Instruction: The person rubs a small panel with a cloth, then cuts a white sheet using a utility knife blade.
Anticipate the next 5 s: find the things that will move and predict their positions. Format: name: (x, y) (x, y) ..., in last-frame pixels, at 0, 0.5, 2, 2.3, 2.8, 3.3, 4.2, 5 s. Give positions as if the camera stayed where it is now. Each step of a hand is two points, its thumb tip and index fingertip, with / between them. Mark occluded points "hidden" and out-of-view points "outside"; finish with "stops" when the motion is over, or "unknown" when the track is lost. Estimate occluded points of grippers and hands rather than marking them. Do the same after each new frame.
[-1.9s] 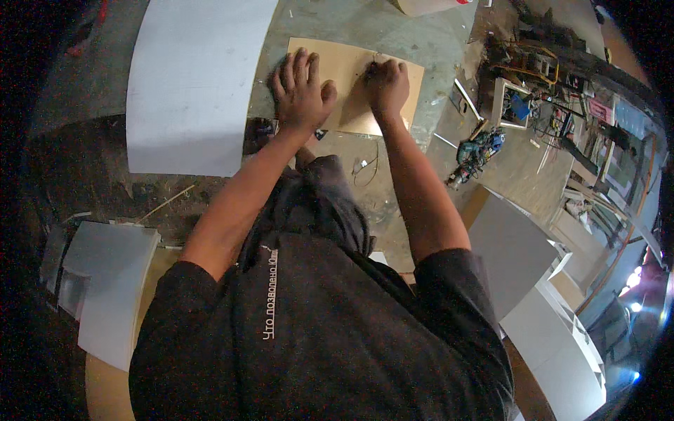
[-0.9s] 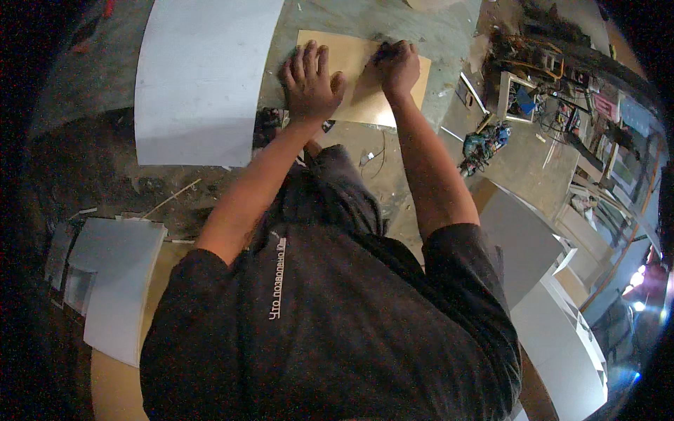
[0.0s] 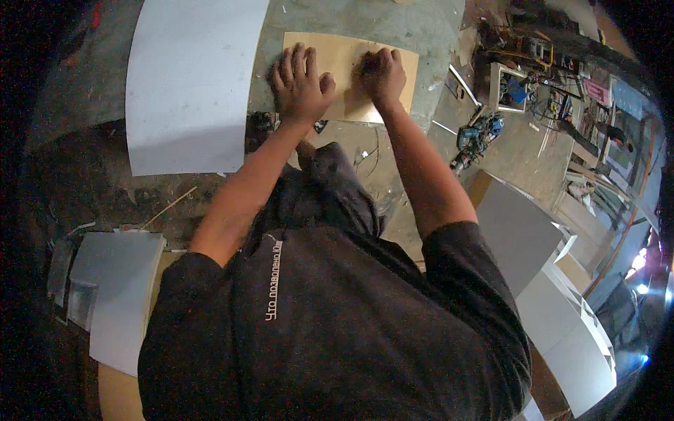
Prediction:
dark cloth rag: (369, 61) (366, 77) (371, 88) (328, 61) (405, 91) (366, 81) (362, 104) (361, 71)
left hand: (330, 74)/(311, 49) (328, 74)/(311, 49) (315, 74)/(300, 48) (319, 77)/(311, 50) (324, 85)/(313, 58) (329, 83)/(304, 51) (323, 81)/(308, 57) (323, 82)/(311, 60)
right hand: (366, 58)/(376, 58) (366, 72)/(373, 69) (377, 80)/(387, 78) (334, 58)/(346, 49) (380, 109)/(389, 90) (362, 72)/(382, 50) (369, 123)/(364, 103) (366, 62)/(368, 65)

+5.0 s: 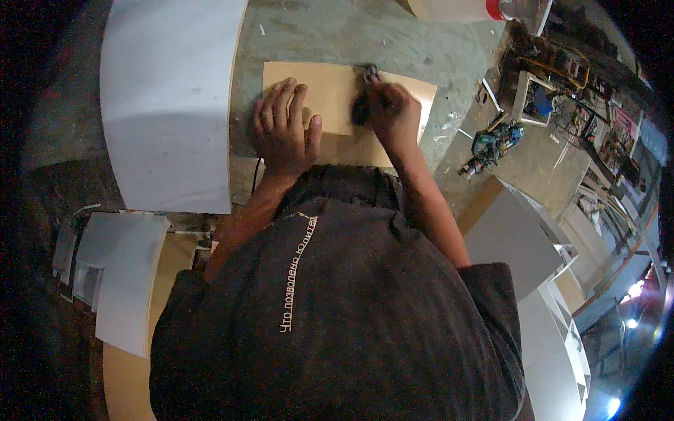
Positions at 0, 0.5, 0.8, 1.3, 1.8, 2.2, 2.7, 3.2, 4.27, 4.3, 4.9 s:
dark cloth rag: (363, 97) (314, 86) (348, 99) (286, 108) (279, 124) (399, 138) (386, 70) (359, 68) (178, 151) (181, 126) (214, 165)
left hand: (315, 115)/(302, 86) (322, 121)/(290, 81) (309, 125)/(277, 81) (272, 134)/(276, 89) (220, 167)/(221, 142) (307, 127)/(292, 87) (307, 123)/(294, 80) (319, 134)/(290, 78) (135, 163)/(116, 168) (134, 167)/(117, 171) (136, 164)/(130, 164)
right hand: (370, 87)/(373, 89) (318, 90)/(320, 79) (354, 98)/(356, 89) (293, 134)/(282, 115) (272, 128)/(290, 94) (393, 138)/(418, 123) (387, 67)/(420, 58) (365, 63)/(405, 55) (200, 155)/(177, 141) (198, 148)/(175, 132) (215, 180)/(203, 176)

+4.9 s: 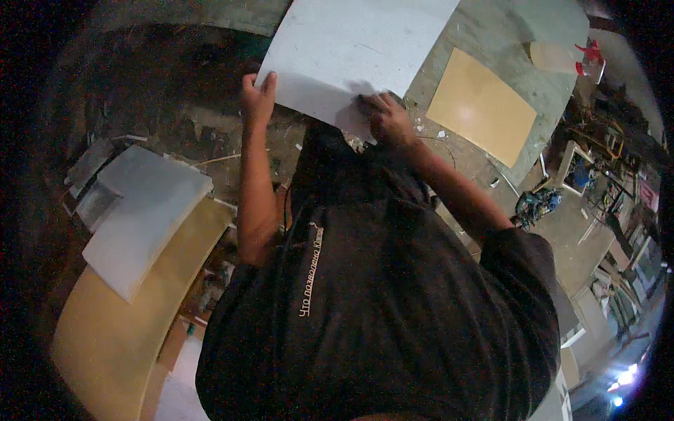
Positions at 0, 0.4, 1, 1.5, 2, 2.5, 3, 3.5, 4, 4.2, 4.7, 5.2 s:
dark cloth rag: (368, 103) (290, 54) (432, 87) (326, 2) outside stops
left hand: (272, 71)/(258, 72) (289, 71)/(275, 68) (356, 118)/(379, 83) (202, 15)/(184, 8) outside (171, 14)/(162, 6) (175, 7)/(167, 0) (180, 17)/(172, 6) (176, 7)/(164, 1) (154, 8)/(150, 4) outside (227, 19)/(248, 5)
right hand: (367, 114)/(357, 106) (288, 61)/(291, 55) (434, 86)/(433, 86) (323, 4)/outside (334, 26)/(342, 18) (312, 38)/(319, 33) (313, 40)/(319, 32) (319, 33)/(325, 33) (316, 29)/(322, 31) (317, 21)/(323, 21) (309, 23)/(317, 22) (269, 16)/(288, 10)

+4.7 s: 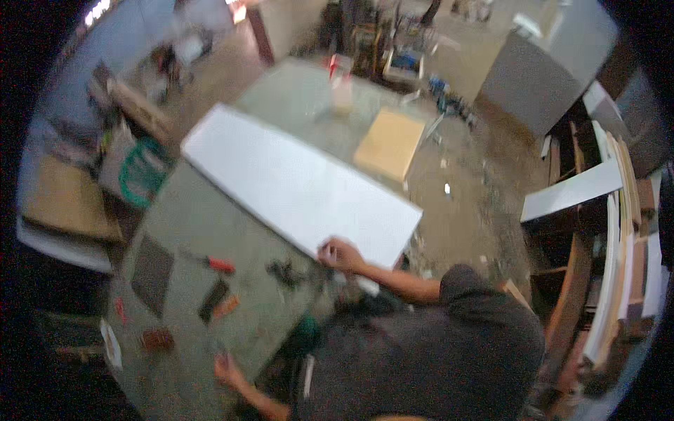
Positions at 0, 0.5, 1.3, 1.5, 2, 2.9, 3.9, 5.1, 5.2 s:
dark utility knife blade: (223, 356) (303, 271) (346, 257) (365, 254) (387, 234) (410, 231) (348, 216) (357, 190) (350, 204)
left hand: (225, 352)/(218, 352) (312, 286)/(306, 272) (319, 257)/(317, 250) (358, 249)/(358, 237) (393, 245)/(390, 247) (412, 239)/(405, 239) (322, 278)/(302, 284) (249, 312)/(241, 326) (250, 308)/(243, 323)
right hand: (321, 254)/(321, 249) (331, 249)/(324, 245) (358, 256)/(367, 260) (375, 255)/(381, 254) (400, 248)/(399, 246) (420, 234)/(416, 234) (352, 203)/(348, 203) (364, 189)/(362, 187) (360, 199)/(357, 197)

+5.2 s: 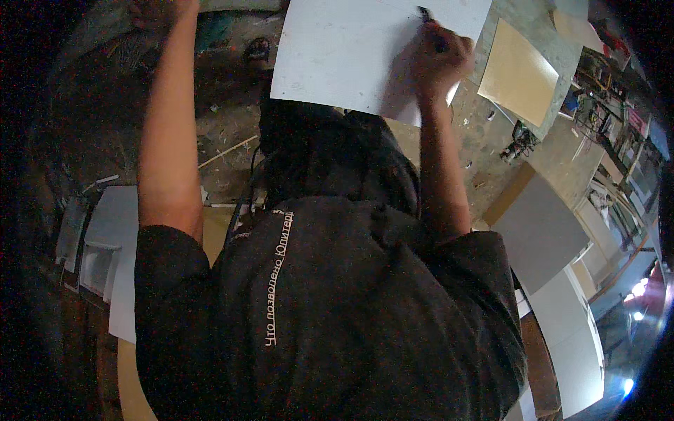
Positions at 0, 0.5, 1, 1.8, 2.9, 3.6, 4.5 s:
dark utility knife blade: (425, 16) (426, 8) (423, 1) (297, 53) (337, 16) (394, 64) (434, 83)
right hand: (428, 31)/(431, 26) (424, 23)/(428, 17) (426, 16)/(429, 10) (315, 59)/(309, 50) (346, 38)/(342, 19) (396, 78)/(401, 74) (435, 87)/(434, 91)

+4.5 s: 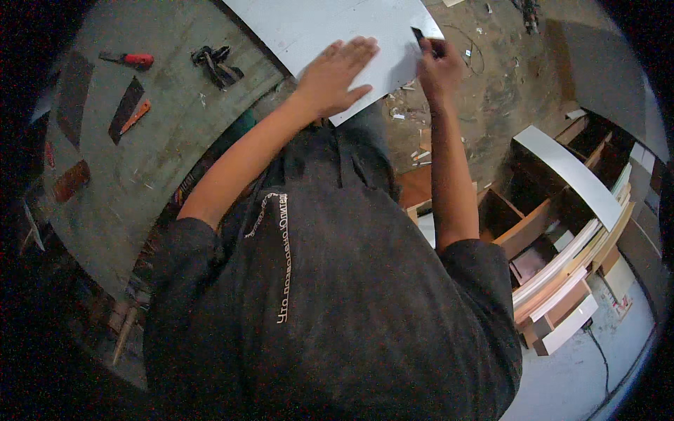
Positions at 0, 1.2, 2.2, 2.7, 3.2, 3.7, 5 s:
dark utility knife blade: (419, 37) (364, 28) (354, 46) (346, 65) (327, 121) (480, 140) (374, 71)
left hand: (370, 87)/(380, 49) (353, 20)/(353, 17) (322, 58)/(329, 46) (323, 66)/(338, 52) (314, 121)/(319, 112) (429, 93)/(440, 56) (348, 6)/outside
right hand: (422, 39)/(426, 41) (374, 31)/(373, 22) (368, 50)/(370, 44) (359, 74)/(358, 60) (344, 135)/(339, 121) (479, 144)/(474, 143) (379, 90)/(380, 78)

